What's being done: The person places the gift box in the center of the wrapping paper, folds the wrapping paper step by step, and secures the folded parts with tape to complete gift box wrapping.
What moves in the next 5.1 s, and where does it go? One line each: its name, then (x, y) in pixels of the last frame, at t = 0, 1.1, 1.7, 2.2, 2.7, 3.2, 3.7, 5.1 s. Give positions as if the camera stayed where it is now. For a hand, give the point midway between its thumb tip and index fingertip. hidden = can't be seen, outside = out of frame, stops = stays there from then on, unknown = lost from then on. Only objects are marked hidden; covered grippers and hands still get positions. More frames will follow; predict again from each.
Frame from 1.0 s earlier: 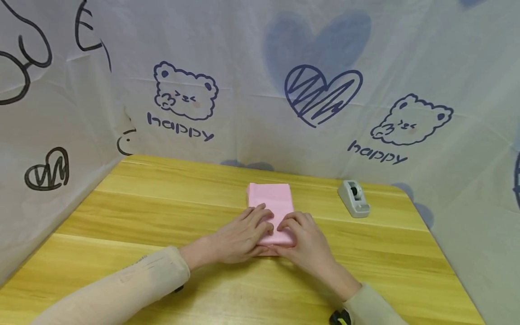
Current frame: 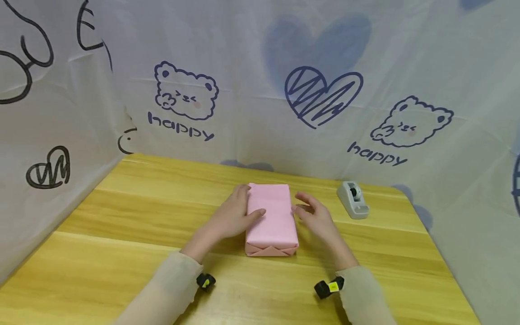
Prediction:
gift box wrapped in pink paper: (271, 219) (273, 205) (277, 202) (278, 208) stops
left hand: (256, 196) (258, 191) (260, 188) (258, 187) (258, 190) (263, 184) (277, 213) (276, 213)
right hand: (291, 197) (293, 190) (297, 187) (297, 189) (298, 190) (298, 190) (298, 190) (287, 212)

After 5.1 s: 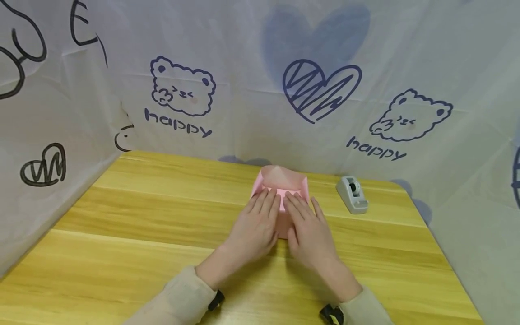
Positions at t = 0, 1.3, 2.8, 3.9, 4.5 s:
right hand: (285, 208) (302, 203) (301, 188) (298, 179) (299, 186)

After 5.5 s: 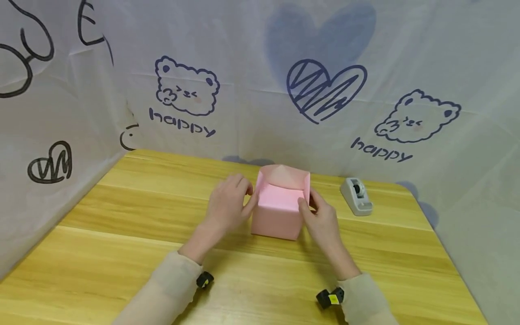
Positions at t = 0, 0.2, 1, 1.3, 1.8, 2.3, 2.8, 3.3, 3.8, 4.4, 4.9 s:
left hand: (252, 190) (255, 194) (257, 189) (258, 186) (258, 180) (259, 176) (267, 183) (286, 206) (285, 208) (284, 207) (284, 203)
right hand: (298, 189) (298, 190) (298, 190) (298, 190) (298, 190) (298, 190) (298, 191) (298, 191) (299, 189) (299, 199) (294, 204)

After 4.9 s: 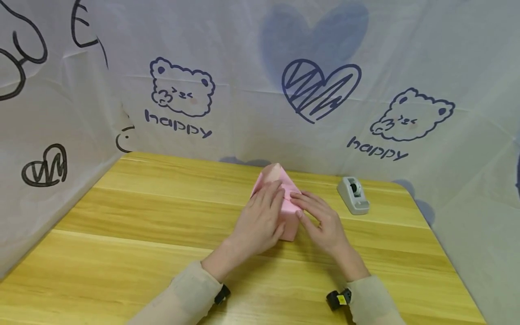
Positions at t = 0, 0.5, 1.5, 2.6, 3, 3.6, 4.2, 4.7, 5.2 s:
right hand: (291, 204) (292, 203) (290, 206) (291, 185) (288, 182) (282, 173) (275, 166) (273, 164) (290, 187)

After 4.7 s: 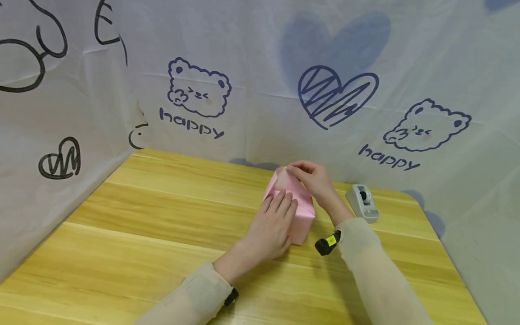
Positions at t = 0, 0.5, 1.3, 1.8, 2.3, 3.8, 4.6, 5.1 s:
left hand: (289, 214) (290, 215) (275, 186) (275, 193) (279, 199) (275, 204) (275, 205) (279, 205)
right hand: (285, 167) (302, 191) (298, 206) (298, 207) (297, 207) (283, 210) stops

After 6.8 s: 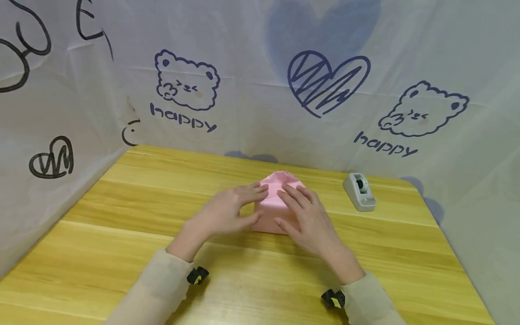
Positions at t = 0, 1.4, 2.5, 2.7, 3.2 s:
left hand: (264, 199) (278, 175) (285, 171) stops

